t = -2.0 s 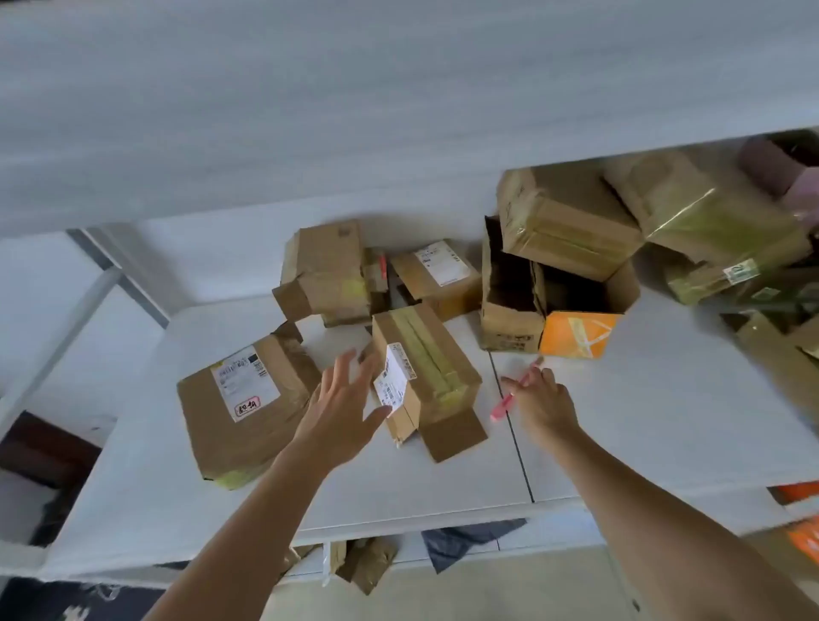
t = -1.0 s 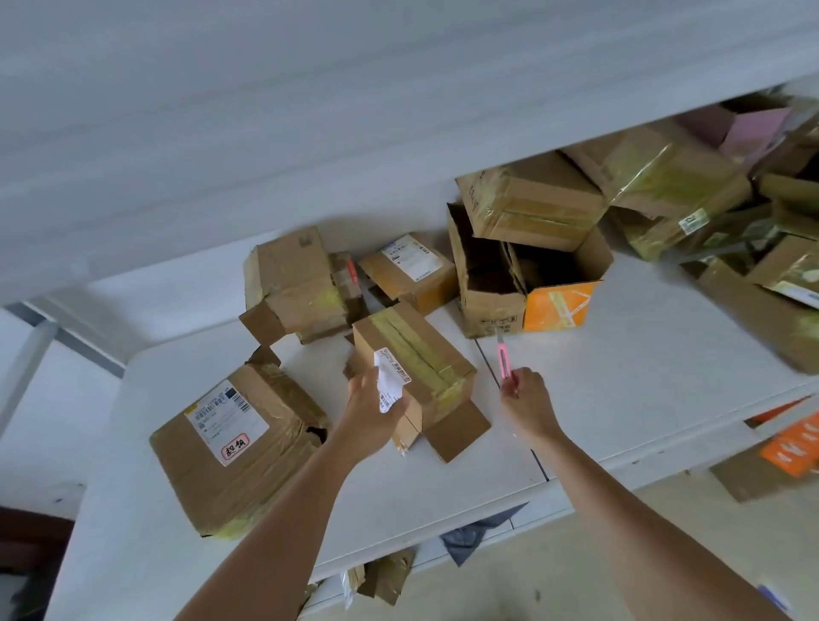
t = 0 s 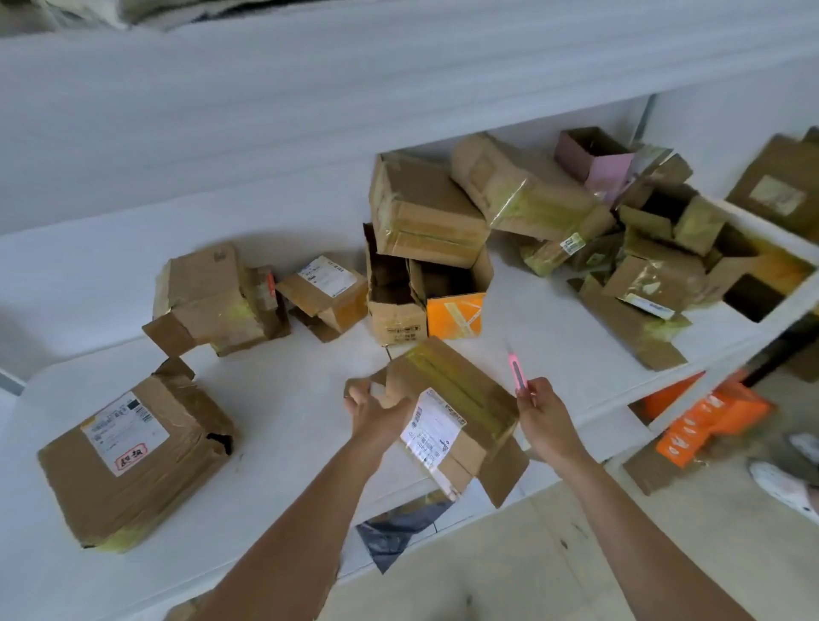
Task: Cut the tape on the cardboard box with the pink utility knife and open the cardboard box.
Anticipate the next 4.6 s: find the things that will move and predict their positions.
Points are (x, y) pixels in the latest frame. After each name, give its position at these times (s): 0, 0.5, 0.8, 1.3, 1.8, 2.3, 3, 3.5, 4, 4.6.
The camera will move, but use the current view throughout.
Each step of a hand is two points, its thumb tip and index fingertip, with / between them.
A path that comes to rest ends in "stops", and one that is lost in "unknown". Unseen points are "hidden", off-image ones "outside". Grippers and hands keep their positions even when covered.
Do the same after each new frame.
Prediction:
pink utility knife: (517, 373) (546, 379) (563, 348) (575, 326) (553, 346) (546, 338) (523, 346) (519, 354) (554, 369) (644, 399)
small taped cardboard box with white label: (450, 416) (476, 421) (503, 401) (538, 369) (519, 388) stops
left hand: (411, 396)/(374, 385) (438, 391)/(426, 374) (462, 382)/(447, 369) (500, 366)/(478, 351) (481, 374)/(453, 358) stops
right hand: (524, 387)/(521, 398) (546, 389)/(543, 405) (565, 360)/(563, 371) (584, 333)/(584, 334) (561, 353)/(545, 335) (526, 346)/(525, 336) (503, 345)/(489, 340) (499, 352)/(486, 344) (529, 369)/(526, 374) (613, 395)/(595, 392)

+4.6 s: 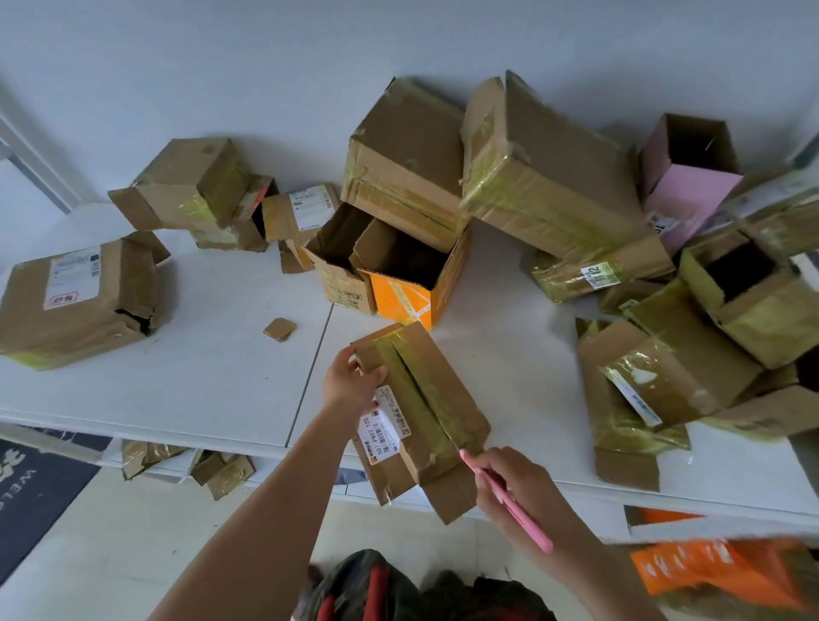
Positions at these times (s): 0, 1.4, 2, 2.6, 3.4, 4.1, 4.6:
pink utility knife: (511, 503) (574, 405) (545, 408) (544, 412) (545, 452) (526, 403) (517, 400)
small taped cardboard box with white label: (416, 412) (432, 400) (428, 399) (428, 398) (432, 399) (438, 420) (445, 448)
left hand: (382, 370)/(367, 347) (453, 408)/(426, 347) (457, 408)/(426, 346) (458, 409)/(427, 345) (461, 409)/(428, 345) (444, 410)/(389, 350) (436, 407)/(444, 374)
right hand: (476, 476)/(464, 460) (561, 389)/(546, 388) (524, 385)/(529, 394) (522, 392)/(527, 400) (517, 428)/(528, 438) (504, 378)/(511, 386) (496, 375)/(502, 381)

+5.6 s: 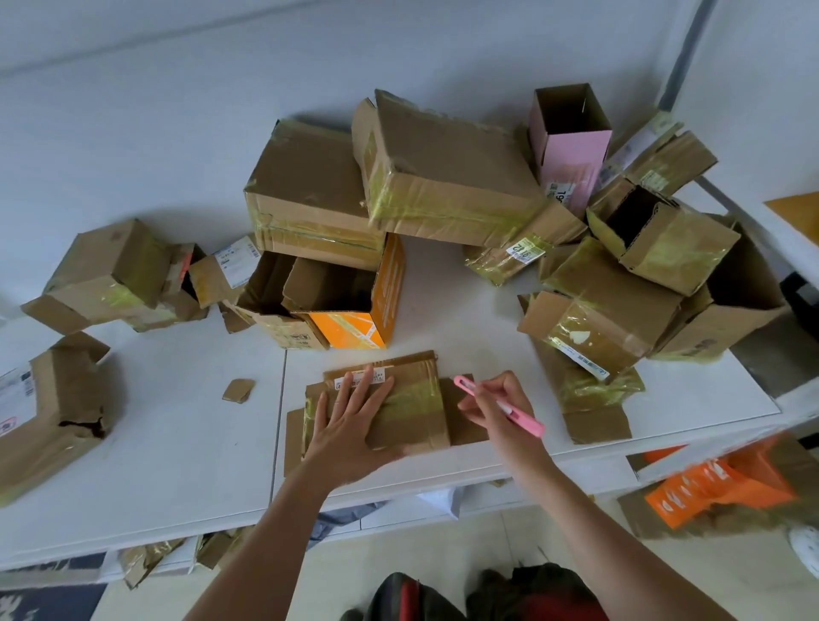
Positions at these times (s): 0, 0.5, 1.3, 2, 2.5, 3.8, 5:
pink utility knife: (499, 405) (483, 401) (498, 429) (498, 411) (476, 392) stops
small taped cardboard box with white label: (384, 410) (379, 409) (382, 410) (380, 413) (355, 422) (337, 437) (337, 415)
left hand: (414, 445)/(390, 371) (412, 438)/(391, 372) (411, 437)/(390, 371) (411, 438)/(392, 372) (368, 441)/(328, 376) (317, 442)/(288, 426) (334, 422)/(282, 366)
right hand: (474, 391)/(477, 396) (455, 382)/(462, 389) (468, 416)/(477, 424) (498, 410)/(481, 388) (392, 410)/(381, 375) (348, 422)/(354, 391) (345, 411)/(358, 346)

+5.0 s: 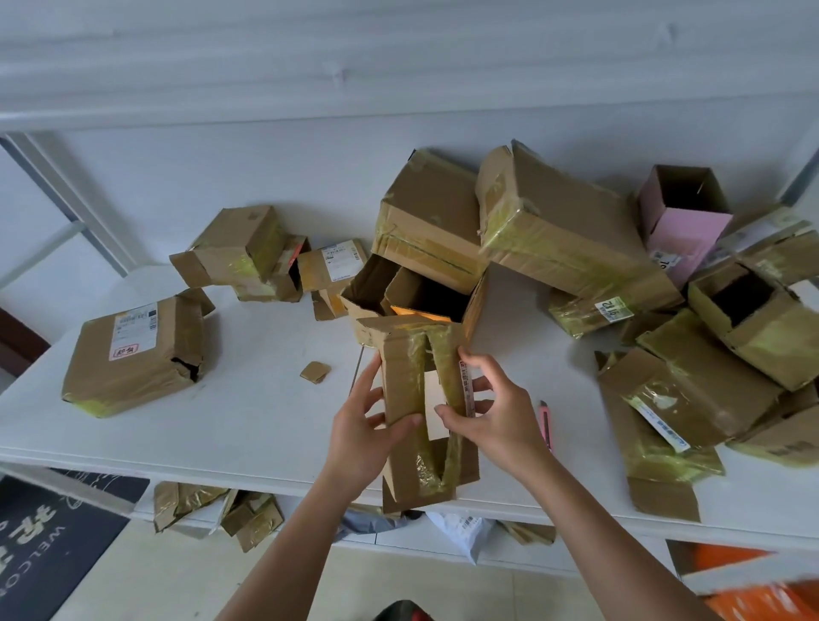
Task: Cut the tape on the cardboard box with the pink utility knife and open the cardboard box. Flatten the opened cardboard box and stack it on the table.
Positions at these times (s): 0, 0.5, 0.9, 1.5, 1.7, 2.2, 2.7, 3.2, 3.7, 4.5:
small taped cardboard box with white label: (422, 410) (422, 397) (418, 391) (439, 378) (439, 368) (438, 429) (438, 439) (406, 437) (414, 445) (474, 449)
left hand: (417, 417)/(382, 355) (395, 413)/(382, 356) (417, 392)/(357, 343) (377, 393)/(380, 404) (400, 371)/(409, 385) (407, 385)/(338, 334) (409, 464)/(366, 412) (328, 436)/(304, 390) (376, 453)/(362, 414) (152, 388)/(141, 367)
right hand: (434, 407)/(455, 353) (475, 406)/(465, 390) (468, 399)/(458, 380) (498, 385)/(541, 316) (472, 378)/(500, 308) (510, 374)/(510, 400) (504, 390)/(494, 372) (501, 437)/(484, 395) (399, 470)/(408, 426) (245, 409)/(260, 378)

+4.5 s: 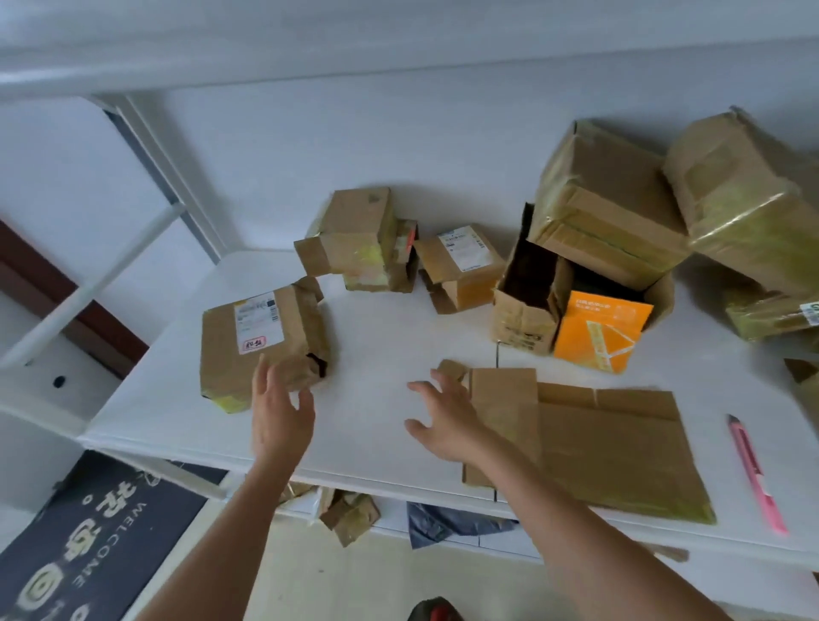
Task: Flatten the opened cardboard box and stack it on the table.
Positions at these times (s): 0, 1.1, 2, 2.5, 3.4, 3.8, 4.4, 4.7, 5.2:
pink utility knife: (756, 475) (756, 475) (758, 450) (713, 374) (658, 337) (632, 334) (613, 348) (624, 356) (706, 414)
larger taped cardboard box with red-stamped label: (262, 343) (348, 334) (625, 406) (623, 417) (596, 422) (603, 421) (602, 425) (604, 425) (591, 418)
left hand: (302, 388)/(286, 364) (352, 377)/(332, 330) (668, 470)/(653, 432) (676, 473)/(647, 434) (593, 391)/(570, 371) (581, 386)/(560, 368) (583, 389)/(555, 369) (583, 392)/(562, 371) (563, 384)/(549, 368)
right hand: (407, 415)/(410, 380) (403, 387)/(404, 355) (755, 464)/(753, 451) (722, 398)/(740, 402) (660, 325)/(628, 323) (608, 327)/(593, 319) (590, 340)/(585, 342) (598, 347)/(598, 353) (665, 402)/(672, 418)

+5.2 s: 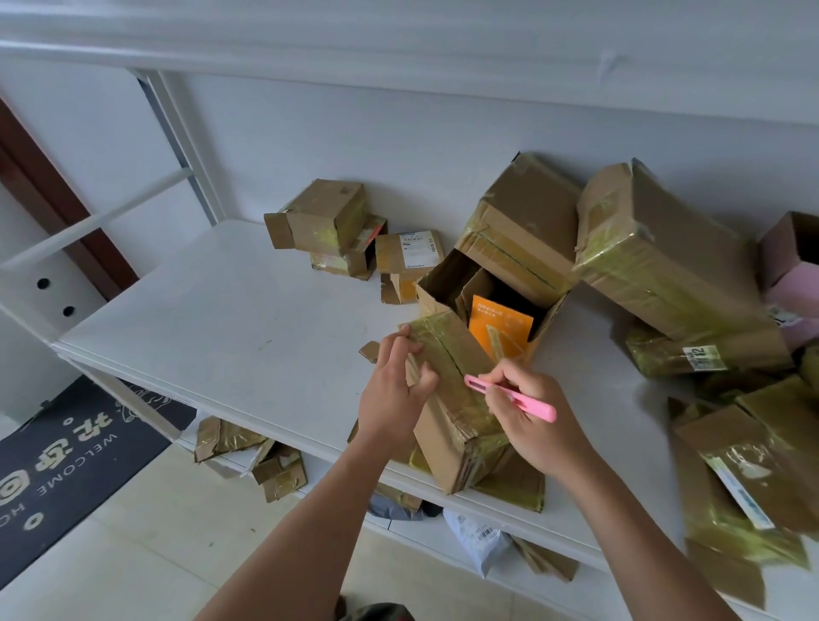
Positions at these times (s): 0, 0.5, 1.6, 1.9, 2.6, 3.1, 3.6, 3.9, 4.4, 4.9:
pink utility knife: (511, 398) (593, 482) (624, 435) (648, 468) (612, 452) (628, 494) (661, 477) (615, 451) (585, 451) (651, 457)
larger taped cardboard box with red-stamped label: (450, 399) (459, 400) (481, 417) (479, 420) (479, 421) (482, 423) (483, 421) (481, 410) (481, 414) (483, 398)
left hand: (426, 362)/(421, 349) (431, 358)/(418, 340) (505, 400)/(507, 360) (517, 411)/(502, 357) (520, 420)/(500, 360) (526, 424)/(501, 362) (481, 448)/(526, 378) (448, 389)/(461, 331) (478, 390)/(449, 349) (507, 421)/(492, 319)
right hand: (484, 384)/(487, 397) (551, 453)/(555, 478) (615, 406)/(603, 395) (619, 425)/(616, 434) (588, 414)/(589, 429) (602, 450)/(600, 466) (632, 436)/(632, 441) (590, 413)/(592, 418) (563, 415)/(561, 415) (634, 413)/(631, 411)

